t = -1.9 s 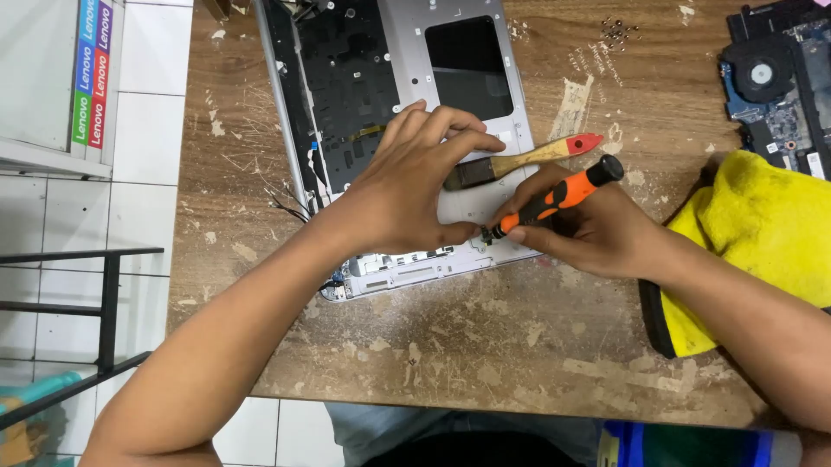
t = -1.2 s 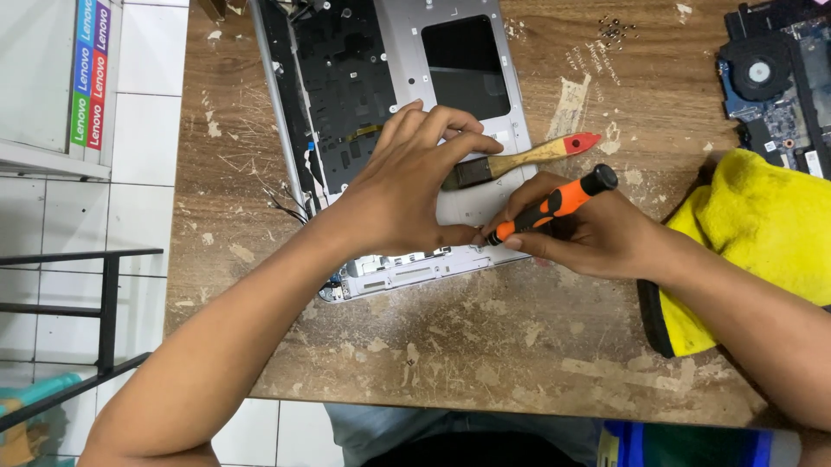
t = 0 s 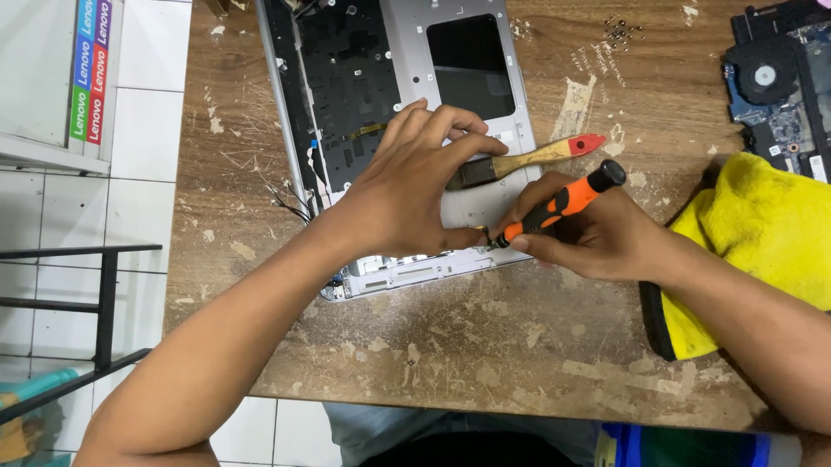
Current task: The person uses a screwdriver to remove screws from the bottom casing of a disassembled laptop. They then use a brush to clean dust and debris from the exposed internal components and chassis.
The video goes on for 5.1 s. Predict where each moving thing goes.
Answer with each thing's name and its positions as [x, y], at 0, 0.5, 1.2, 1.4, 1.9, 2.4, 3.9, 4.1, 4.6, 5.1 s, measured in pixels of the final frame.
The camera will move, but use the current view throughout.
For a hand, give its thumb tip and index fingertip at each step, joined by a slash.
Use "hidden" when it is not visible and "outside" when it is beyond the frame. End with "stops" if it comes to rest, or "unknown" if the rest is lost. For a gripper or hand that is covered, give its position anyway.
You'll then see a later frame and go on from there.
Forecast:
orange and black screwdriver: [558, 205] [566, 280] [532, 303] [533, 299] [517, 278] [516, 262] [531, 273] [526, 282] [524, 282] [528, 258]
left hand: [480, 246]/[501, 151] [482, 249]/[499, 153] [474, 242]/[497, 156] [468, 240]/[499, 155] [459, 228]/[470, 218] [462, 231]/[464, 231] [478, 220]/[475, 228] [475, 227]/[471, 232] [479, 228]/[474, 231] [475, 227]/[467, 232]
right hand: [516, 247]/[511, 222] [547, 277]/[529, 268] [536, 274]/[488, 261] [531, 271]/[486, 261] [492, 272]/[479, 234] [490, 262]/[480, 237] [497, 241]/[498, 234] [498, 249]/[496, 236] [497, 248]/[498, 235] [491, 245]/[496, 222]

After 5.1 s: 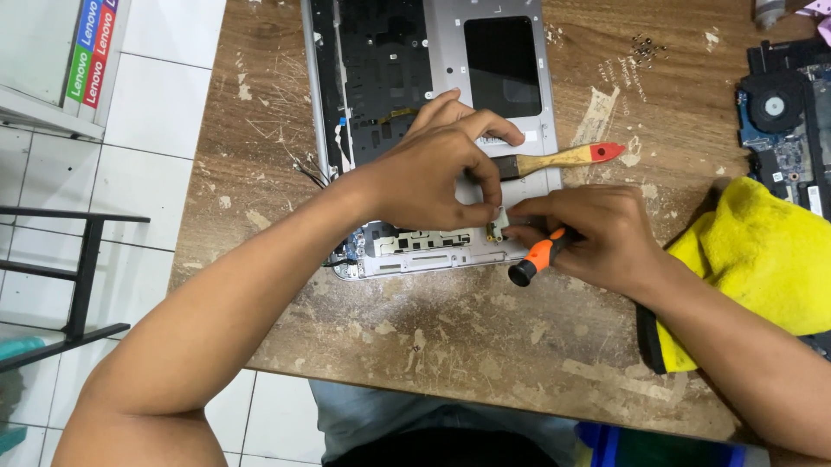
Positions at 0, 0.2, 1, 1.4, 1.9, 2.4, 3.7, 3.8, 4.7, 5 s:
orange and black screwdriver: [541, 253] [546, 249] [554, 241] [538, 255] [546, 234] [537, 236] [537, 243] [537, 239] [525, 246] [522, 243]
right hand: [506, 238]/[514, 215] [508, 239]/[511, 207] [512, 240]/[510, 210] [506, 231]/[509, 224] [522, 235]/[506, 224] [531, 245]/[504, 225] [522, 257]/[507, 242] [522, 258]/[506, 236] [527, 243]/[498, 225] [537, 245]/[502, 231]

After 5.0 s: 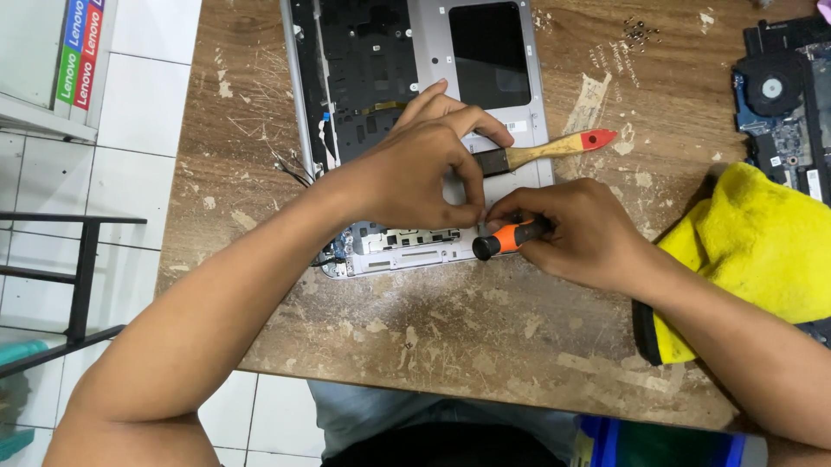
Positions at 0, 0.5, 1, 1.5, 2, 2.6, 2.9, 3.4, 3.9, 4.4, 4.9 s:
orange and black screwdriver: [514, 236] [517, 224] [512, 226] [518, 222] [518, 224] [518, 223] [523, 219] [517, 224] [526, 216] [727, 50] [731, 25]
left hand: [484, 219]/[474, 226] [479, 225]/[467, 223] [489, 234]/[462, 220] [473, 227]/[471, 215] [470, 196]/[480, 209] [476, 214]/[488, 207] [480, 214]/[491, 202] [474, 215]/[491, 198] [475, 217]/[492, 201] [485, 217]/[492, 199] [485, 219]/[491, 199]
right hand: [529, 237]/[493, 224] [499, 237]/[494, 223] [508, 237]/[496, 225] [495, 237]/[504, 227] [505, 237]/[504, 228] [505, 238]/[504, 225] [500, 231]/[505, 227] [492, 240]/[504, 230] [501, 231]/[508, 221] [762, 7]/[731, 22] [717, 16]/[719, 16]

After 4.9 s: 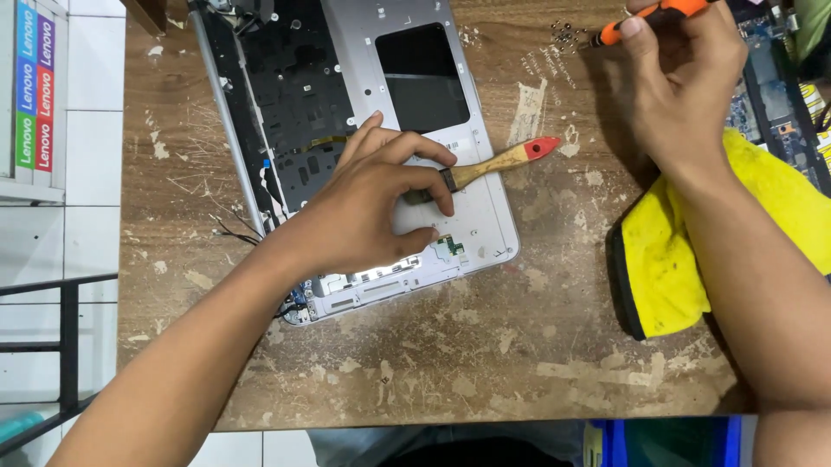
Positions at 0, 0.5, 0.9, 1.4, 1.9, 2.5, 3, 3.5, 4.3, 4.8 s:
orange and black screwdriver: [649, 18] [644, 72] [561, 138] [553, 144] [551, 148] [561, 156] [556, 164] [554, 166] [551, 175] [551, 175]
tiny screw: [576, 48] [515, 138] [458, 193] [457, 203] stops
left hand: [440, 243]/[442, 223] [458, 214]/[453, 190] [456, 218]/[453, 207] stops
right hand: [635, 12]/[637, 10] [611, 79]/[608, 74] [535, 146]/[540, 137] [527, 154]/[533, 142] [522, 158]/[532, 146] [530, 166]/[546, 150] [521, 173]/[537, 158] [518, 174]/[534, 161] [517, 181]/[538, 167] [516, 184]/[536, 168]

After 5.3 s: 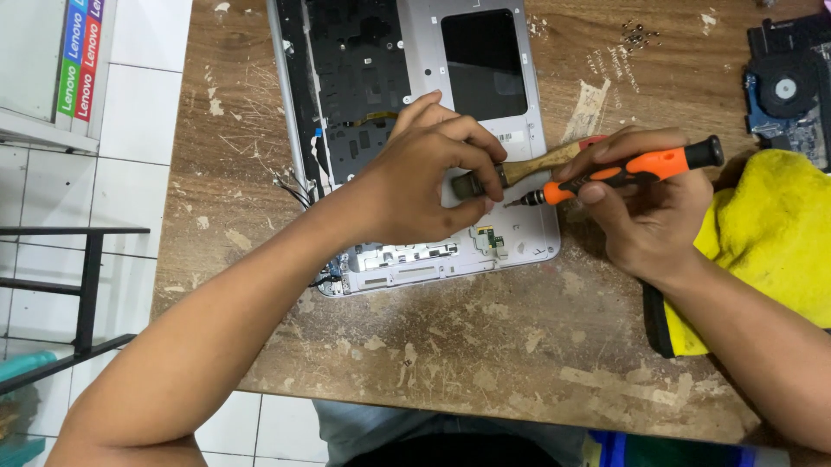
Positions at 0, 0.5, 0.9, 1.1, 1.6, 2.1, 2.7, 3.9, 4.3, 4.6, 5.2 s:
orange and black screwdriver: [617, 175] [573, 229] [563, 236] [558, 242] [539, 255] [522, 237] [546, 235] [518, 246] [528, 250] [544, 243] [534, 224]
left hand: [492, 210]/[496, 205] [490, 241]/[494, 209] [490, 241]/[492, 209] [490, 241]/[493, 209] [491, 245]/[492, 205] [479, 160]/[512, 157] [556, 263]/[568, 255] [555, 261]/[554, 251] [559, 286]/[564, 252] [557, 261]/[563, 249] [562, 244]/[561, 231]
right hand: [584, 180]/[603, 157] [540, 257]/[553, 183] [531, 261]/[533, 197] [525, 265]/[536, 185] [531, 268]/[506, 210] [493, 272]/[503, 241] [512, 243]/[534, 231] [516, 254]/[515, 226] [502, 264]/[548, 249] [530, 263]/[522, 249] [516, 251]/[515, 232]

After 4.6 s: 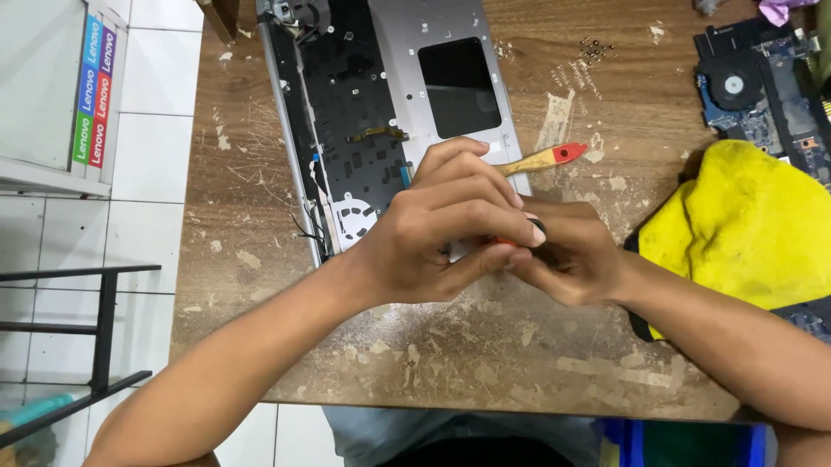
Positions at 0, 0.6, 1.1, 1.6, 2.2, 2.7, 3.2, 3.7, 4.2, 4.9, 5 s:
orange and black screwdriver: [517, 237] [508, 222] [509, 214] [509, 227] [504, 231] [505, 232] [505, 225] [506, 226] [519, 219] stops
left hand: [525, 250]/[530, 240] [529, 236]/[526, 223] [512, 224]/[523, 205] [528, 245]/[531, 219] [517, 246]/[520, 227] [509, 232]/[522, 218] [510, 234]/[526, 213] [515, 250]/[540, 213] [446, 189]/[457, 204] [438, 207]/[448, 220] [438, 206]/[447, 219]
right hand: [509, 258]/[501, 247] [498, 250]/[495, 232] [477, 248]/[497, 238] [487, 245]/[500, 243] [481, 247]/[499, 237] [489, 247]/[485, 228] [480, 240]/[511, 226] [483, 237]/[508, 229] [488, 240]/[502, 233] [485, 239]/[494, 230] [484, 240]/[493, 229]

